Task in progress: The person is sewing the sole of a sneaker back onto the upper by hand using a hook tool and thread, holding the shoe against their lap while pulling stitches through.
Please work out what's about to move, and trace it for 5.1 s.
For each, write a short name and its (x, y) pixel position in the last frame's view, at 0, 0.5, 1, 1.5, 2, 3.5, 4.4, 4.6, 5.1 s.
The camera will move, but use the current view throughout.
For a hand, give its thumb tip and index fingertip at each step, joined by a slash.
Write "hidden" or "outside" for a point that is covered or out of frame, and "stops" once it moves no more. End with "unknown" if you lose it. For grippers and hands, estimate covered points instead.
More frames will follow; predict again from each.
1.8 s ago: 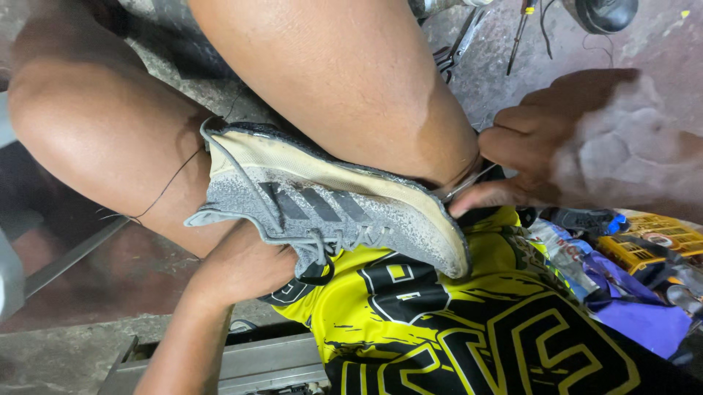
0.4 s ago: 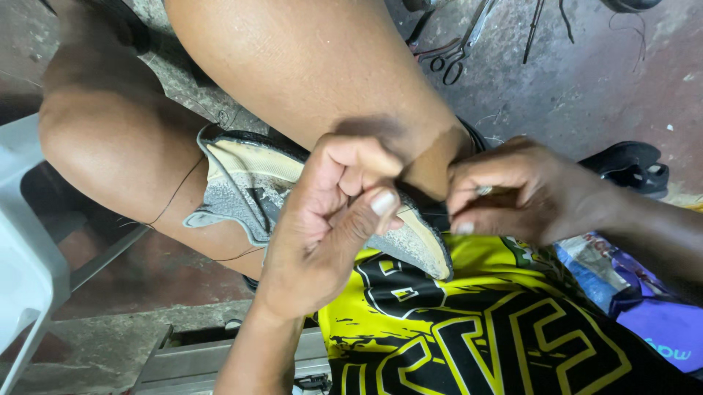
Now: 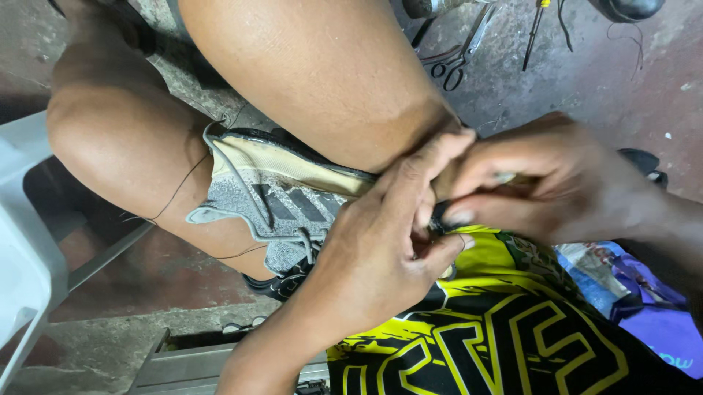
gray sneaker with cream sole: (308, 203) (309, 204) (306, 205) (308, 207) (320, 213) (323, 216) (320, 214) (325, 215) (312, 211)
hook awl with yellowish handle: (505, 178) (514, 64) (515, 157) (515, 225) (470, 208) (459, 214) (488, 201) (515, 160) (441, 167)
left hand: (467, 248)/(463, 127) (464, 244)/(426, 113) (462, 243)/(418, 99) (465, 237)/(429, 93) (263, 268)/(257, 264) (288, 249)/(319, 195) (313, 224)/(312, 210) (309, 238)/(311, 206) (304, 250)/(303, 218)
right hand: (456, 221)/(454, 209) (506, 141)/(508, 96) (573, 61)/(580, 54) (483, 218)/(461, 193) (446, 256)/(426, 190) (426, 262)/(406, 183) (468, 222)/(468, 216) (495, 179)/(488, 199) (431, 176)/(442, 197)

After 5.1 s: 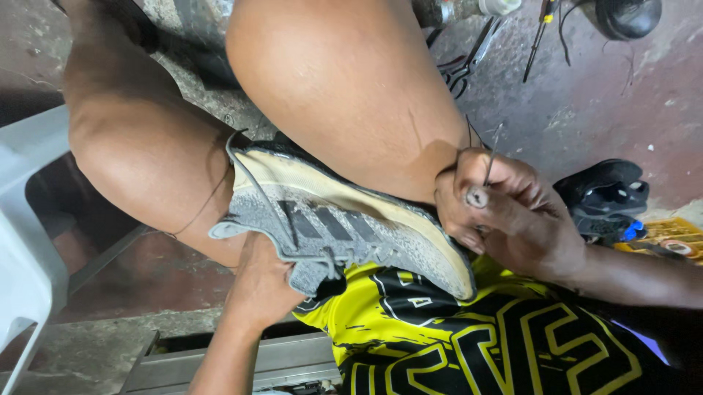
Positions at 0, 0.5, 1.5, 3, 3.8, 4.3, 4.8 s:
hook awl with yellowish handle: (485, 184) (464, 174) (470, 246) hidden (483, 217) (450, 209) hidden
left hand: (329, 259)/(325, 227) (267, 284)/(255, 278) (415, 249)/(412, 221) (408, 240)/(404, 220) (356, 281)/(329, 249) (408, 261)/(384, 240) (405, 254)/(377, 230)
right hand: (477, 193)/(484, 213) (445, 188)/(461, 210) (481, 255)/(442, 237) (521, 254)/(441, 214) (491, 219)/(451, 215) (523, 241)/(458, 217) (518, 179)/(465, 173)

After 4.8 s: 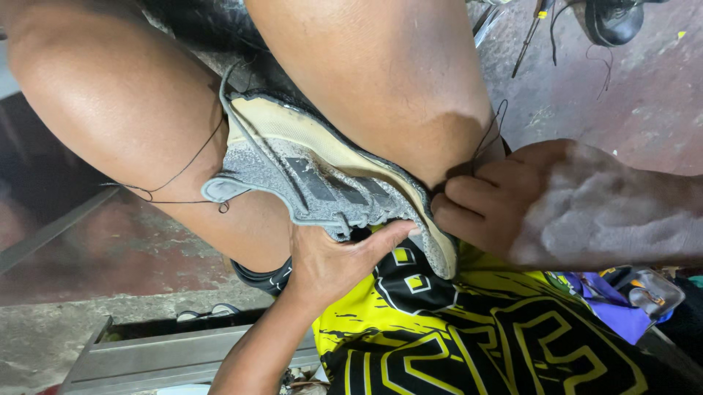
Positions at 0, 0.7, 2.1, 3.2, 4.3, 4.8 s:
gray sneaker with cream sole: (335, 184) (343, 187) (370, 183) (354, 183) (344, 180) (347, 186)
black sewing thread: (187, 165) (169, 180) (190, 151) (173, 152) (178, 155) (190, 146)
left hand: (412, 227)/(382, 201) (258, 245)/(231, 228) (251, 242)/(253, 239) (331, 219)/(348, 208) (325, 218)/(347, 207) (315, 227)/(332, 213)
right hand: (527, 160)/(473, 150) (494, 193)/(483, 182) (510, 196)/(487, 182) (495, 205)/(474, 187) (483, 201)/(458, 178) (497, 201)/(494, 182)

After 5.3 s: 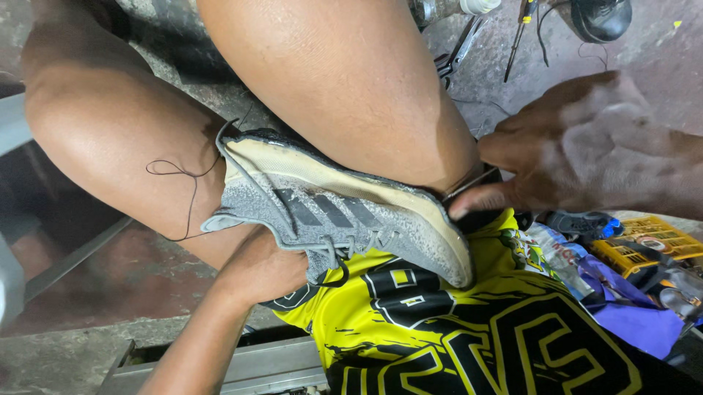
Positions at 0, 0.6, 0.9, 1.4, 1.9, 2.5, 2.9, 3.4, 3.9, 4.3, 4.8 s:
gray sneaker with cream sole: (346, 208) (357, 204) (337, 199) (341, 200) (323, 201) (335, 208) (335, 210) (335, 213) (372, 220) (348, 229) (372, 208)
hook awl with yellowish handle: (485, 173) (529, 181) (515, 173) (523, 210) (590, 155) (623, 35) (482, 183) (505, 192) (531, 202) (483, 215) (504, 198)
black sewing thread: (194, 177) (205, 169) (220, 171) (221, 170) (226, 170) (221, 165) (226, 166) (217, 166) (212, 174) (188, 259) (170, 268)
left hand: (317, 254)/(330, 236) (404, 255)/(375, 220) (481, 195)/(466, 182) (468, 217)/(483, 182) (446, 228)/(451, 162) (499, 245)/(447, 119) (493, 241)/(428, 108) (499, 246)/(431, 102) (344, 255)/(353, 228) (298, 264)/(299, 254) (240, 285)/(236, 269)
right hand: (471, 216)/(501, 165) (491, 198)/(542, 170) (492, 189)/(537, 166) (517, 253)/(533, 228) (565, 192)/(567, 204) (562, 53)/(564, 51) (455, 211)/(449, 192) (603, 62)/(584, 63) (514, 209)/(476, 173) (442, 253)/(422, 194) (466, 227)/(449, 176)

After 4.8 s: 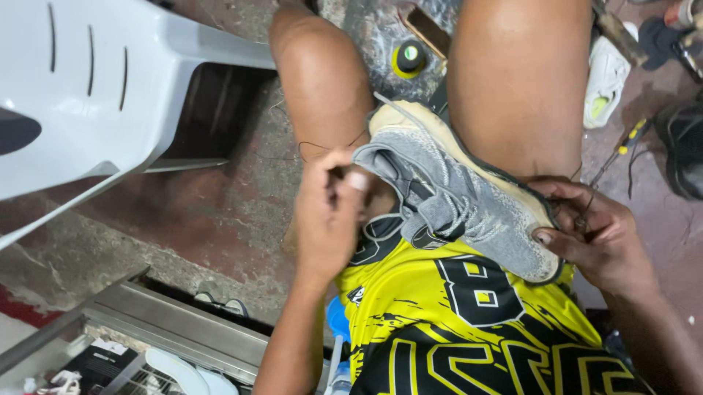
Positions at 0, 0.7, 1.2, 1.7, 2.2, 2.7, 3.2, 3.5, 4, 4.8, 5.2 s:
gray sneaker with cream sole: (461, 192) (446, 206) (445, 181) (453, 188) (472, 169) (462, 190) (464, 185) (467, 180) (447, 180) (439, 178) (460, 153)
hook awl with yellowish handle: (581, 222) (560, 236) (546, 207) (552, 215) (558, 216) (564, 217) (569, 216) (577, 219) (591, 203) (619, 170) (583, 160)
black sewing thread: (319, 146) (285, 169) (268, 181) (317, 150) (325, 156) (333, 163) (328, 163) (337, 166) (319, 164) (558, 214) (550, 163)
left hand: (358, 183)/(356, 175) (384, 201)/(380, 200) (227, 136)/(213, 155) (383, 200)/(388, 185) (389, 170)/(366, 154) (300, 155)/(296, 147) (404, 195)/(408, 187) (411, 195)/(386, 190) (394, 180)/(376, 187) (381, 196)/(389, 179) (372, 168)/(339, 186)
right hand: (536, 239)/(535, 192) (511, 252)/(510, 207) (505, 232)/(506, 187) (512, 235)/(511, 190) (506, 209)/(509, 177) (525, 231)/(528, 191) (530, 236)/(530, 190) (533, 236)/(534, 190) (583, 241)/(574, 169) (617, 169)/(606, 185) (573, 164)/(572, 187)

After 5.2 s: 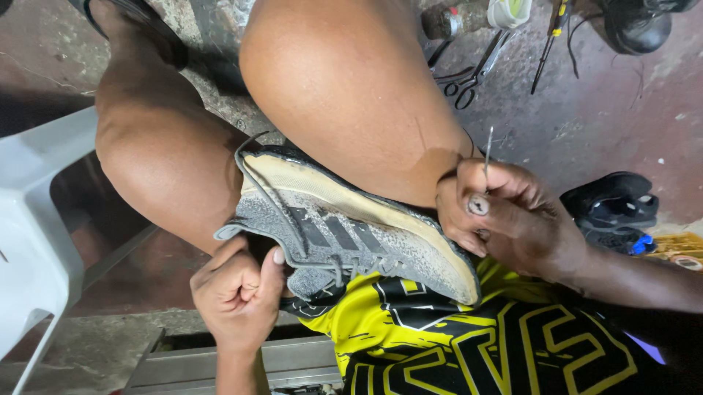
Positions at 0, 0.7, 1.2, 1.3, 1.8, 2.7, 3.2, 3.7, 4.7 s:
gray sneaker with cream sole: (351, 230) (347, 230) (351, 232) (350, 231) (344, 232) (338, 229) (347, 233) (316, 205) (305, 205)
hook awl with yellowish handle: (485, 187) (454, 178) (503, 205) (477, 226) (470, 245) hidden hidden (482, 214) hidden
black sewing thread: (472, 145) (473, 140) (197, 227) (192, 235) stops
left hand: (281, 250)/(251, 295) (217, 250)/(182, 245) (419, 261)/(414, 230) (418, 261)/(411, 230) (418, 257)/(409, 225) (418, 251)/(406, 218) (334, 273)/(290, 260) (374, 262)/(359, 252) (400, 252)/(364, 222)
right hand: (475, 200)/(484, 216) (441, 195)/(458, 213) (506, 206)/(473, 195) (502, 234)/(472, 216) (479, 254)/(439, 234) (489, 239)/(435, 221) (496, 229)/(454, 217) (475, 220)/(445, 216) (466, 246)/(426, 221)

